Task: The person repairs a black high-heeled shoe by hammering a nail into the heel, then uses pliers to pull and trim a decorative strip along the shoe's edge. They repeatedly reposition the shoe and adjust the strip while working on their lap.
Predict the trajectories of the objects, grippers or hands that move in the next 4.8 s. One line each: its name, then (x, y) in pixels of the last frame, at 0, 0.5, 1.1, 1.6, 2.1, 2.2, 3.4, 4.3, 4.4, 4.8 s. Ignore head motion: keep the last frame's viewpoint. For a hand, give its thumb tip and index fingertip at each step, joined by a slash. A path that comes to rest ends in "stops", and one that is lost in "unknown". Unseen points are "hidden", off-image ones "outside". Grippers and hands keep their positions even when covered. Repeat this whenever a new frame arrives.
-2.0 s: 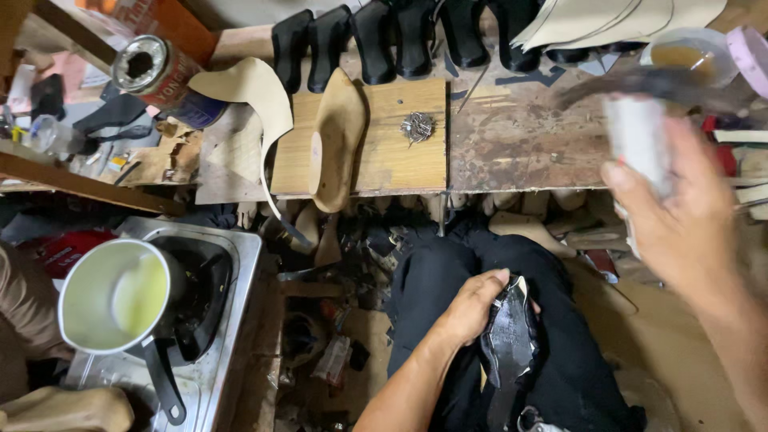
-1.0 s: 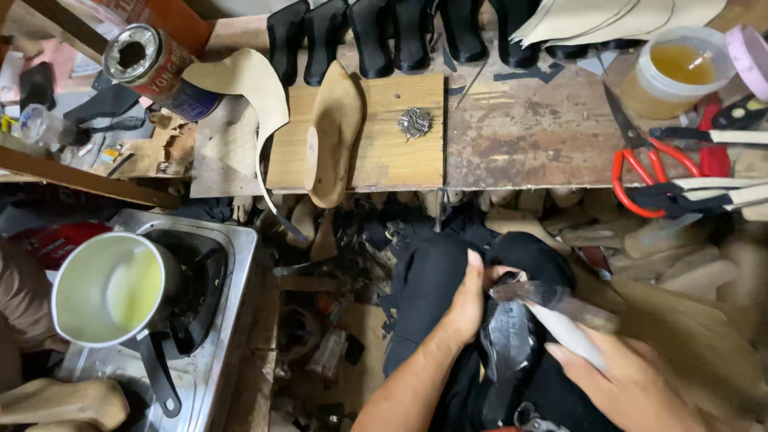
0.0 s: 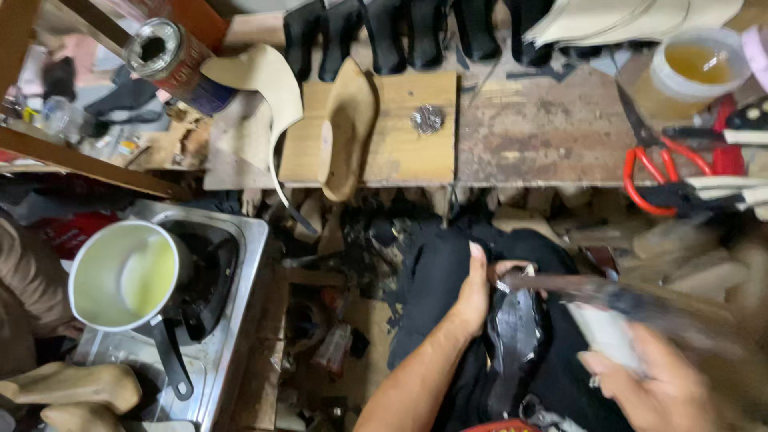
black shoe with silver trim on a wooden last: (516, 336) (517, 332) (517, 336) (504, 354) (520, 372) (519, 374) (499, 366) (541, 405) (552, 420) (608, 420)
hammer with white wrapped handle: (606, 330) (697, 305) (601, 275) (586, 277) (586, 358) (585, 358) (570, 158) stops
pincer pliers with white wrapped handles: (546, 418) (546, 418) (546, 418) (546, 418) (546, 418) (546, 418) hidden (616, 421) (608, 420) outside
left hand: (472, 243)/(534, 266) (475, 244)/(535, 269) (501, 254)/(528, 277) (493, 298)/(516, 285) (507, 321)/(531, 299) (506, 321)/(528, 300) (485, 301)/(495, 292) (534, 347)/(551, 339) (551, 362)/(561, 346) (611, 405)/(611, 371)
right hand: (575, 368)/(567, 331) (622, 318)/(621, 297) (582, 300)/(589, 293) (578, 307)/(578, 281) (564, 378)/(577, 344) (564, 378)/(578, 343) (546, 413)/(546, 393) outside/(582, 415) outside outside

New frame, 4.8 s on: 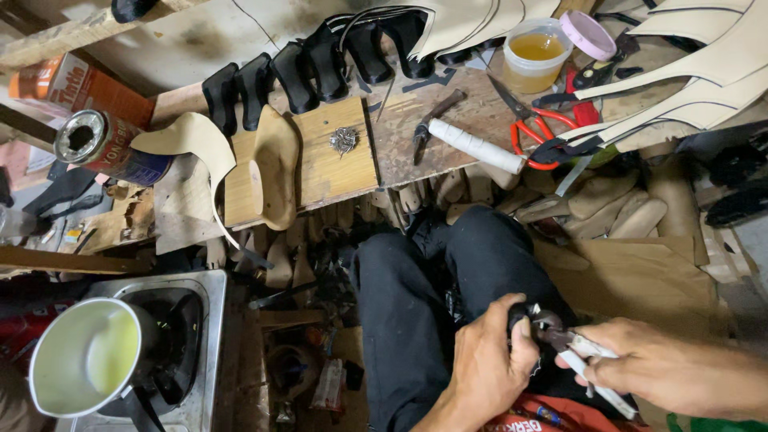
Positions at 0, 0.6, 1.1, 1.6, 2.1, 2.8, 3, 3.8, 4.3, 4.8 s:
black shoe with silver trim on a wooden last: (526, 336) (513, 326) (440, 299) (422, 309) (448, 312) (442, 312) (448, 312) (441, 314) (444, 322) (445, 330)
pincer pliers with white wrapped handles: (576, 348) (569, 324) (488, 289) (452, 302) (510, 319) (494, 325) (497, 317) (481, 339) (487, 352) (489, 368)
left hand: (524, 322)/(519, 296) (514, 324)/(507, 292) (413, 297)/(424, 254) (392, 292)/(407, 266) (460, 322)/(434, 279) (442, 314)/(429, 276) (444, 315)/(433, 277) (433, 327)/(425, 294) (439, 344)/(429, 308) (448, 357)/(433, 322)
right hand: (583, 377)/(579, 368) (588, 346)/(555, 322) (526, 314)/(487, 262) (474, 310)/(444, 266) (531, 340)/(493, 299) (494, 335)/(469, 288) (522, 335)/(485, 286) (490, 349)/(470, 303) (498, 364)/(476, 316) (497, 377)/(482, 335)

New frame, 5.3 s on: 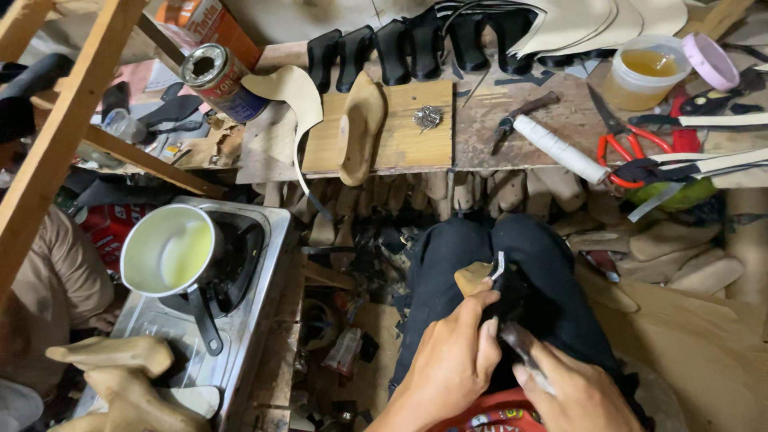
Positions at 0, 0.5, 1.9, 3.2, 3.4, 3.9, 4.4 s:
black shoe with silver trim on a wooden last: (505, 302) (505, 300) (496, 299) (504, 296) (507, 299) (501, 296) (474, 289)
pincer pliers with white wrapped handles: (529, 358) (542, 354) (524, 348) (542, 351) (544, 357) (529, 343) (494, 319)
left hand: (493, 325)/(491, 294) (488, 336)/(487, 299) (479, 323)/(478, 297) (492, 328)/(487, 302) (497, 333)/(490, 306) (489, 320)/(478, 300) (441, 281)/(453, 277)
right hand: (526, 377)/(518, 345) (535, 376)/(537, 386) (519, 357)/(522, 355) (547, 371)/(523, 376) (547, 371)/(532, 388) (525, 355)/(526, 349) (484, 325)/(488, 325)

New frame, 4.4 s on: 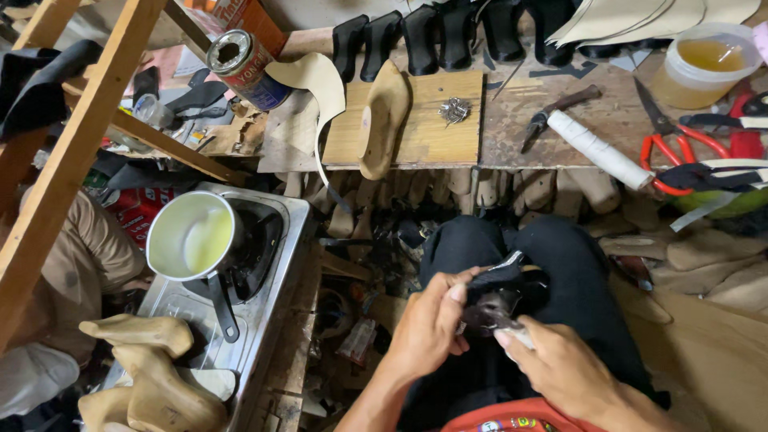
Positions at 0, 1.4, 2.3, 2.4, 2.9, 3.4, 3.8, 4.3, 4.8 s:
black shoe with silver trim on a wooden last: (494, 300) (459, 332) (490, 297) (500, 298) (512, 288) (504, 274) (504, 274) (508, 280) (521, 302)
hammer with white wrapped handle: (587, 142) (587, 142) (587, 142) (587, 142) (587, 142) (587, 142) (587, 142) (587, 142) (561, 116)
pincer pliers with white wrapped handles: (514, 331) (550, 255) (549, 95) (544, 90) (486, 85) (474, 93) (506, 91) (587, 79) (592, 110)
left hand: (459, 290)/(472, 286) (436, 292)/(449, 297) (482, 240)/(477, 255) (496, 237)/(490, 252) (522, 226)/(520, 241) (456, 121)/(436, 89) (448, 102)/(446, 93) (506, 209)/(493, 205) (494, 211)/(534, 243)
right hand: (503, 337)/(507, 336) (552, 266)/(534, 244) (552, 107)/(543, 77) (547, 103)/(536, 71) (511, 102)/(485, 74) (502, 108)/(474, 81) (527, 99)/(503, 68) (577, 111)/(591, 77) (568, 132)/(567, 95)

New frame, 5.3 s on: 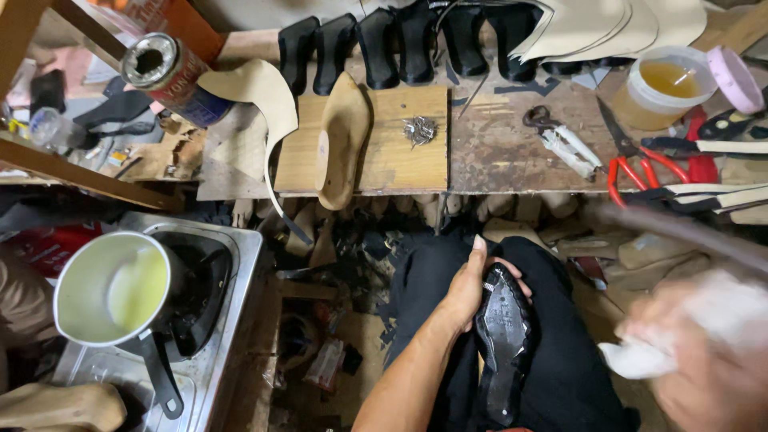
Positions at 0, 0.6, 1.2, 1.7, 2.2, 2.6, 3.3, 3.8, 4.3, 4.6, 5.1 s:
black shoe with silver trim on a wooden last: (505, 336) (508, 340) (507, 341) (507, 345) (507, 349) (512, 352) (493, 334) (552, 288) (498, 283) (534, 285) (511, 301)
hammer with white wrapped handle: (702, 306) (559, 321) (697, 327) (584, 354) (626, 415) (552, 222) (527, 177) stops
left hand: (477, 238)/(516, 276) (478, 236)/(518, 273) (475, 238)/(518, 274) (485, 240)/(521, 277) (487, 241)/(521, 280) (491, 246)/(522, 279) (444, 243)/(481, 236) (485, 228)/(561, 220) (423, 225)/(524, 224) (458, 235)/(521, 229) (446, 246)/(498, 236)
right hand: (619, 320)/(626, 312) (562, 345)/(561, 320) (589, 322)/(590, 282) (587, 381)/(589, 352) (588, 406)/(595, 376) (557, 251)/(566, 207) (559, 324)/(560, 290) (577, 363)/(601, 314) (553, 393)/(557, 340) (576, 343)/(568, 325) (552, 353)/(542, 322)

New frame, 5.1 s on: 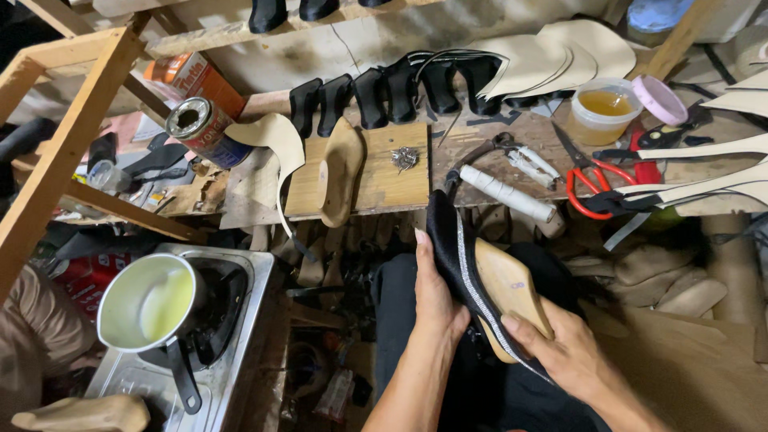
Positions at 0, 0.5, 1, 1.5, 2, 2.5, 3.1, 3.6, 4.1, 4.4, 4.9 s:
black shoe with silver trim on a wooden last: (478, 282) (420, 276) (404, 233) (449, 218) (426, 231) (390, 292) (373, 295) (399, 275) (431, 288) (434, 299) (451, 298)
pincer pliers with white wrapped handles: (526, 160) (526, 160) (529, 147) (496, 340) (500, 345) (449, 171) (477, 138) (533, 146) stops
left hand: (417, 235)/(460, 226) (403, 263)/(428, 239) (408, 223)/(390, 205) (478, 239)/(429, 198) (450, 253)/(413, 220) (375, 273)/(378, 259) (350, 279)/(370, 262) (351, 262)/(396, 231) (368, 257)/(422, 244) (366, 261)/(427, 251) (373, 252)/(418, 244)
right hand: (510, 318)/(506, 299) (517, 246)/(512, 247) (526, 147)/(529, 127) (512, 344)/(487, 325) (499, 358)/(496, 364) (454, 182)/(451, 167) (482, 144)/(479, 131) (460, 315)/(437, 297) (464, 344)/(478, 297) (476, 356)/(484, 299) (504, 360)/(509, 313)

